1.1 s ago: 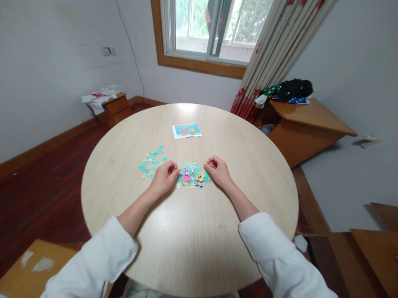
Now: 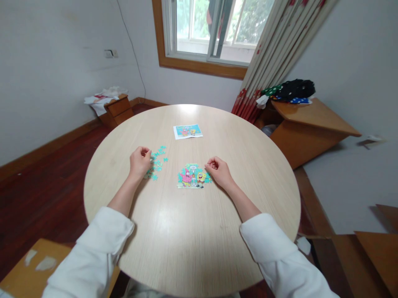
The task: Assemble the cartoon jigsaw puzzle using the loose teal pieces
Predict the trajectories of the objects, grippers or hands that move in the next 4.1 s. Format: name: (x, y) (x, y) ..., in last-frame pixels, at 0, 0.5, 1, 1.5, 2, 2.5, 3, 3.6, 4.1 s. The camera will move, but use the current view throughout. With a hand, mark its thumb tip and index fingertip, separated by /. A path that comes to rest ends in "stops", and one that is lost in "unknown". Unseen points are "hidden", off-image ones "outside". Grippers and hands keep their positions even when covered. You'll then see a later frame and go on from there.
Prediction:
teal jigsaw piece: hidden hidden hidden hidden (152, 151) (162, 157) (174, 163) (176, 163) hidden

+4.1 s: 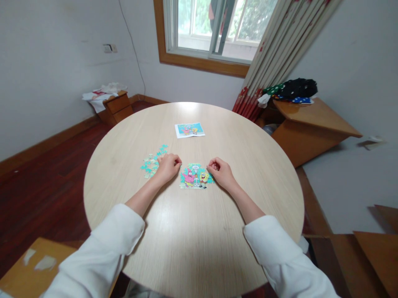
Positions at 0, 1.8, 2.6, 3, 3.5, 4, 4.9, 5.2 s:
teal jigsaw piece: hidden (154, 166) (157, 165) (163, 160) (169, 158) (175, 159) (183, 162) (184, 163)
left hand: (179, 163)/(181, 166) (157, 164)/(153, 163) (158, 169)/(156, 168) (166, 163)/(165, 163) (173, 159)/(174, 157) (176, 159)/(174, 158) (183, 163)/(182, 163) (183, 163)/(183, 163)

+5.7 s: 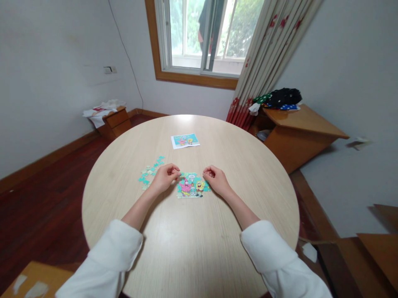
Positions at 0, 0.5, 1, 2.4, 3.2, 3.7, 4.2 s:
teal jigsaw piece: (182, 174) (191, 175) (193, 176) (196, 175) stops
left hand: (181, 174)/(179, 173) (193, 177)/(187, 177) (194, 178)/(189, 177) (176, 177)/(178, 174) stops
right hand: (204, 174)/(204, 174) (196, 174)/(192, 172) (195, 177)/(191, 175) (197, 177)/(196, 175) stops

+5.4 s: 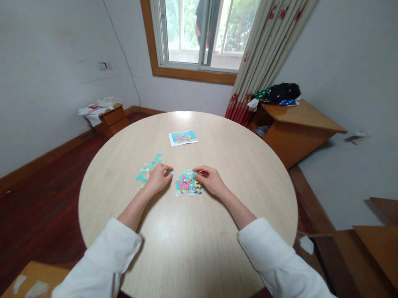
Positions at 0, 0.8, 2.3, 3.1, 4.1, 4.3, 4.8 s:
teal jigsaw piece: (195, 174) (189, 175) (203, 170) stops
left hand: (171, 174)/(173, 171) (188, 180)/(192, 177) (184, 173)/(183, 177) (183, 172)/(180, 178) (177, 169)/(174, 170) (171, 164)/(168, 165) (157, 158)/(155, 159)
right hand: (194, 176)/(192, 172) (190, 177)/(189, 173) (203, 168)/(201, 166) stops

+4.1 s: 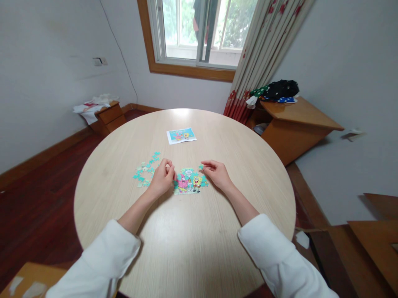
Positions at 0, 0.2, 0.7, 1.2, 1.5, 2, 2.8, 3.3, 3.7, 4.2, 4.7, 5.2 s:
left hand: (175, 167)/(172, 168) (169, 163)/(166, 164) (155, 156)/(152, 158) (156, 157)/(155, 158) (154, 157)/(154, 158) (154, 158)/(152, 158) (158, 158)/(153, 160) (161, 159)/(155, 164) (161, 158)/(154, 164) (162, 159)/(159, 160) (162, 160)/(159, 162) (159, 159)/(155, 160)
right hand: (202, 169)/(200, 164) (202, 169)/(200, 164) (202, 169)/(200, 164) (202, 169)/(200, 164) (202, 169)/(200, 164) (202, 169)/(200, 164) (205, 167)/(202, 161) (205, 167)/(202, 161) (205, 167)/(202, 161) (205, 167)/(202, 161) (204, 168)/(202, 161) (209, 164)/(204, 159)

